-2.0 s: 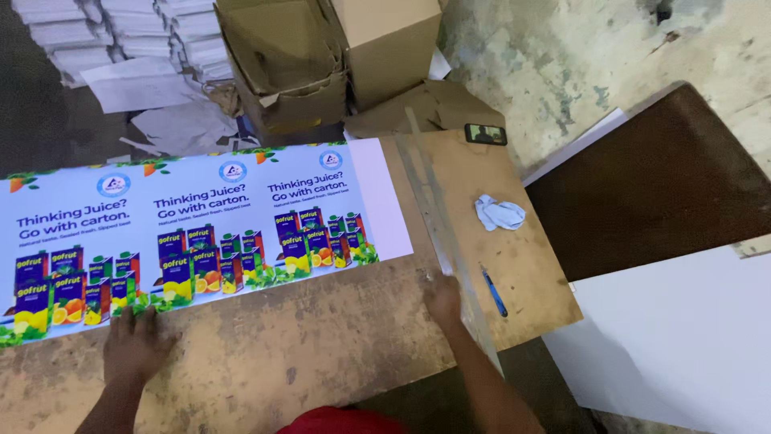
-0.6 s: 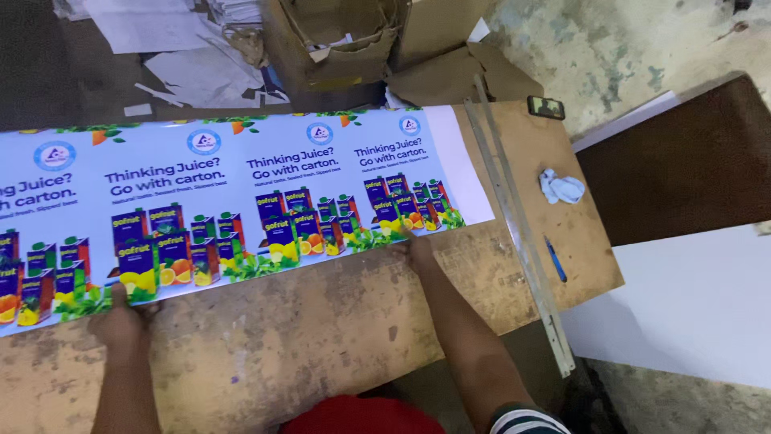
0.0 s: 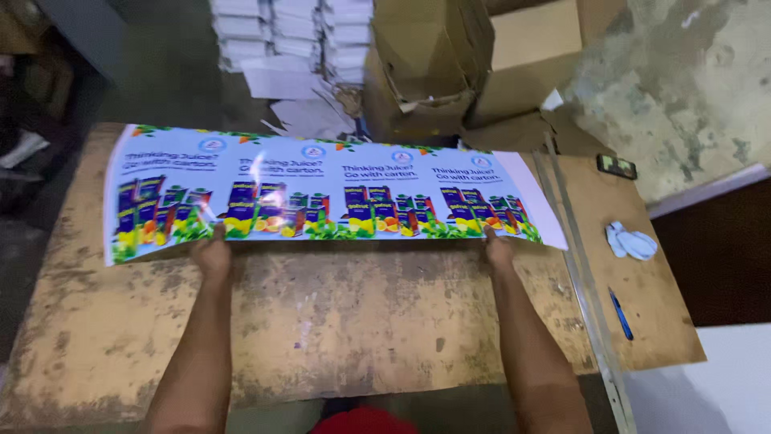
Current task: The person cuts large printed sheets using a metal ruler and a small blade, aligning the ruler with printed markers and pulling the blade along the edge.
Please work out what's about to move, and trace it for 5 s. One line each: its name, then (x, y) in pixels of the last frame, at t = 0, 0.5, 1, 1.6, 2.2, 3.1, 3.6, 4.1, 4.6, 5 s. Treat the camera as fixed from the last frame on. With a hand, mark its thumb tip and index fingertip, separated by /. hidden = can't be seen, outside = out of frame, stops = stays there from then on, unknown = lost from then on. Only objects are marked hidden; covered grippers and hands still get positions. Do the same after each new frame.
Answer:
large printed juice poster sheet: (335, 193) (335, 193) (340, 170) (346, 208) (326, 256) (364, 206) stops
metal ruler with rivet holes: (583, 293) (583, 293) (583, 293) (583, 293) (583, 293) (583, 293) (583, 293) (573, 249) (547, 194) (376, 141)
left hand: (224, 223)/(223, 240) (215, 224)/(212, 240) (217, 222)/(211, 234) (202, 296)/(200, 309) (182, 398)/(184, 426) (389, 317)/(370, 277) (388, 316)/(371, 275) (390, 303)/(369, 277) (394, 302)/(372, 274) (396, 302)/(374, 272)
right hand: (478, 230)/(478, 248) (481, 229)/(482, 242) (489, 241)/(483, 254) (491, 306)/(483, 319) (483, 375)/(477, 377) (478, 389)/(480, 412) (604, 371)/(611, 372) (602, 378)/(609, 380) (612, 328)/(626, 344) (488, 216)/(505, 221)

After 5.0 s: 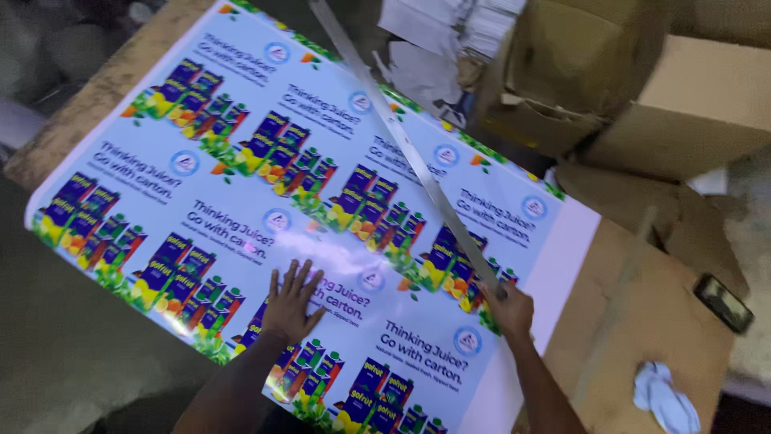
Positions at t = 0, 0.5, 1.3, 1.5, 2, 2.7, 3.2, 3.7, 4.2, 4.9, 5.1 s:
metal ruler with rivet holes: (410, 151) (357, 136) (371, 145) (388, 153) stops
long plain steel ruler: (608, 325) (608, 325) (608, 325) (608, 325) (608, 325) (608, 325) (607, 381) (570, 292) (273, 235) (261, 194) (266, 191)
blue utility knife: outside outside outside outside outside outside outside outside (385, 300) (369, 274) (375, 274)
left hand: (328, 313)/(325, 275) (331, 310)/(328, 272) (332, 314)/(330, 276) (331, 318)/(328, 278) (333, 321)/(331, 278) (296, 373)/(301, 337) (297, 432)/(316, 420) (430, 406)/(433, 360) (233, 213)/(223, 209) (215, 170)/(176, 140) (215, 166)/(178, 138)
right hand: (480, 292)/(498, 307) (461, 229)/(478, 242) (471, 234)/(491, 225) (515, 312)/(533, 308) outside outside outside outside (367, 308)/(389, 319) (370, 277)/(380, 283) (382, 274)/(384, 281)

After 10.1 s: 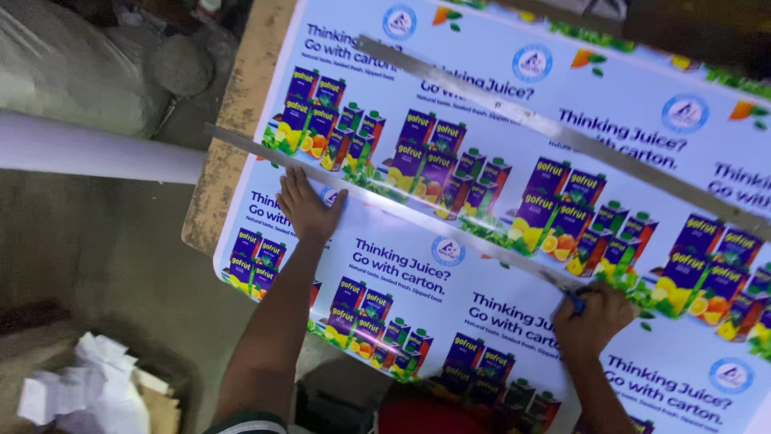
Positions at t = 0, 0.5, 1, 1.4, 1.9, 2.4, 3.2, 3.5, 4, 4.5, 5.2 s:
long plain steel ruler: (398, 210) (370, 195) (266, 170) (269, 163) (287, 169) (370, 201) (378, 199) (401, 213) (438, 240) (422, 231) (414, 228)
blue utility knife: (571, 297) (358, 166) (261, 147) (258, 154) (304, 162) (438, 228) (569, 307) (571, 307) (598, 305) (485, 234) (437, 227)
left hand: (346, 196)/(297, 174) (356, 195)/(296, 172) (321, 203)/(281, 181) (339, 197)/(291, 174) (331, 195)/(286, 173) (350, 204)/(287, 174) (349, 198)/(283, 167) (388, 214)/(371, 210) (566, 297)/(505, 277) (555, 293)/(493, 268) (536, 300)/(501, 267)
right hand: (580, 304)/(582, 303) (359, 187)/(370, 185) (268, 153)/(263, 147) (267, 160)/(267, 156) (313, 169)/(309, 163) (441, 238)/(440, 229) (581, 330)/(573, 311) (592, 334)/(580, 313) (609, 324)/(603, 320) (483, 240)/(487, 236) (445, 236)/(448, 233)

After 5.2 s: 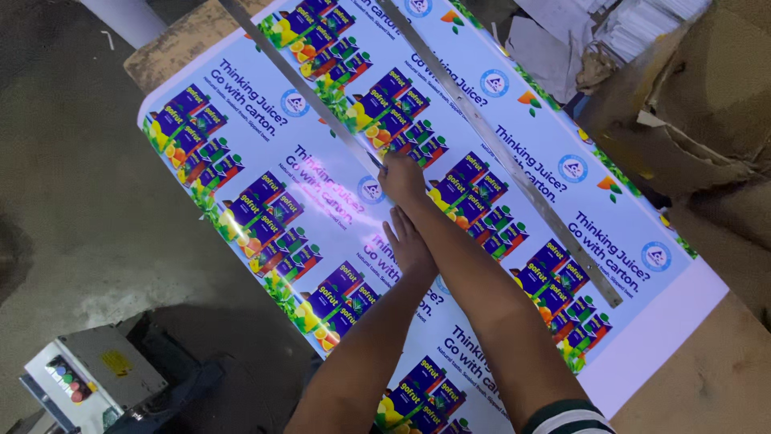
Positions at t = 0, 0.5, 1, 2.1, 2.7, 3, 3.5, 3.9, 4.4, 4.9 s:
long plain steel ruler: (359, 151) (373, 159) (385, 163) (415, 215) (482, 290) (489, 294) (489, 293) (488, 283) stops
blue utility knife: (377, 163) (437, 224) (497, 296) (531, 365) (603, 427) (613, 433) (610, 430) stops
left hand: (428, 253)/(414, 215) (456, 260)/(411, 213) (461, 266)/(414, 213) (519, 344)/(474, 292) (496, 314)/(466, 279) (503, 317)/(471, 279) (501, 315)/(474, 280) (512, 319)/(482, 280) (508, 315)/(478, 278) (506, 314)/(477, 278)
right hand: (380, 174)/(384, 172) (444, 238)/(448, 238) (500, 309)/(503, 308) (526, 371)/(537, 355) (597, 426)/(608, 420) (606, 430)/(616, 425) (606, 427)/(613, 423) (605, 426)/(614, 424) (601, 424)/(612, 424) (597, 425)/(610, 424)

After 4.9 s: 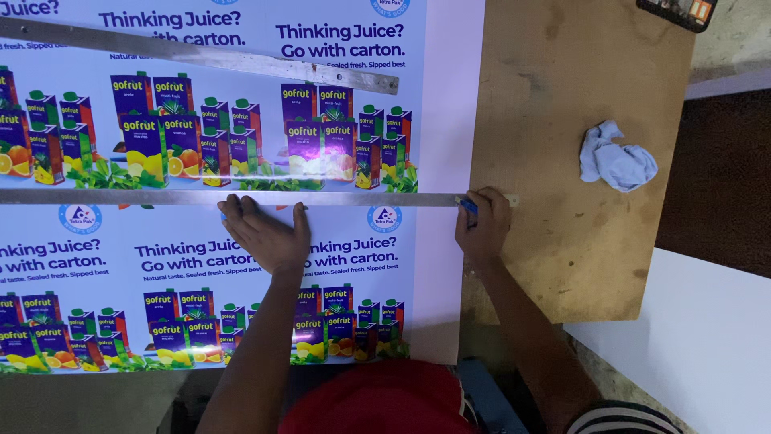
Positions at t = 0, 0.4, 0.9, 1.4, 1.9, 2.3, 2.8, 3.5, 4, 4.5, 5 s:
long plain steel ruler: (259, 198) (275, 197) (269, 198) (262, 198) (272, 199) (269, 200) (269, 201) (269, 200) (260, 199) (257, 202) (284, 259)
blue utility knife: (469, 207) (469, 205) (470, 206) (469, 207) (470, 206) (398, 199) (303, 189) (306, 190) (463, 196) (461, 247) hidden
left hand: (304, 205)/(248, 203) (308, 207)/(250, 202) (308, 207)/(249, 204) (303, 207)/(248, 204) (310, 208)/(247, 205) (321, 208)/(249, 206) (323, 208)/(255, 205) (320, 210)/(256, 207) (325, 206)/(253, 206) (327, 211)/(256, 207) (343, 278)/(323, 266)
right hand: (462, 209)/(469, 199) (463, 209)/(470, 198) (463, 212)/(470, 199) (461, 209)/(469, 200) (463, 210)/(469, 201) (361, 194)/(348, 180) (311, 200)/(311, 197) (318, 206)/(314, 199) (472, 203)/(466, 199) (465, 265)/(456, 249) (469, 254)/(467, 253)

